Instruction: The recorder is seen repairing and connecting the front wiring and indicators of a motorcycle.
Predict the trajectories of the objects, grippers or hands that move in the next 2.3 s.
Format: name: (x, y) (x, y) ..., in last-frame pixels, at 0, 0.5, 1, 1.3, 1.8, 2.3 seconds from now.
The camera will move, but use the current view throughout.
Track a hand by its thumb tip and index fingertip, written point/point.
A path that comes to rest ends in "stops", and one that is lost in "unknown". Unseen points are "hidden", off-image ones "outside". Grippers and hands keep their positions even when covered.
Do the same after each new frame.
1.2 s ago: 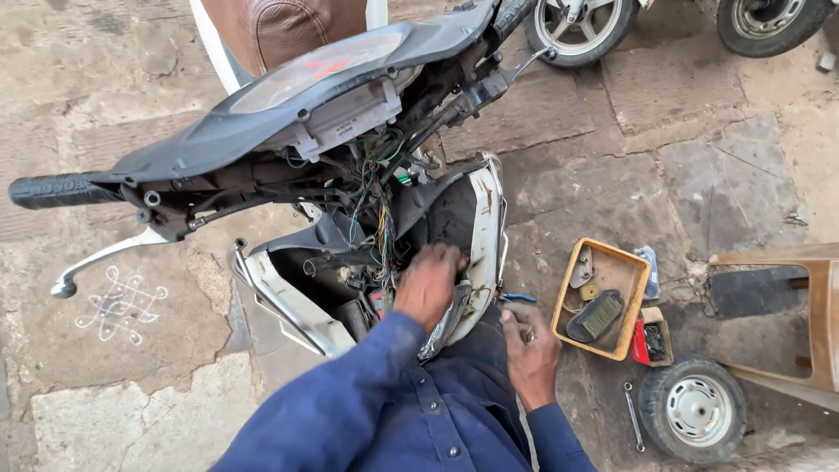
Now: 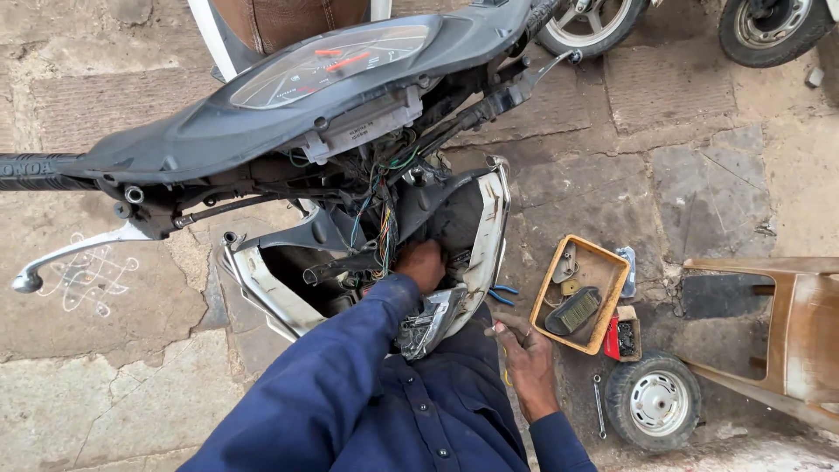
small red connector with yellow wire: (496, 329) (506, 337) (509, 331) (536, 329) (589, 405) (582, 411)
left hand: (445, 253)/(440, 256) (455, 256)/(448, 255) (483, 295)/(469, 300) (534, 322)/(505, 356) (590, 426)/(584, 409) (593, 418)/(572, 422)
right hand: (499, 327)/(494, 317) (512, 330)/(507, 321) (518, 322)/(511, 312) (538, 345)/(544, 309) (584, 422)/(602, 380) (583, 452)/(597, 373)

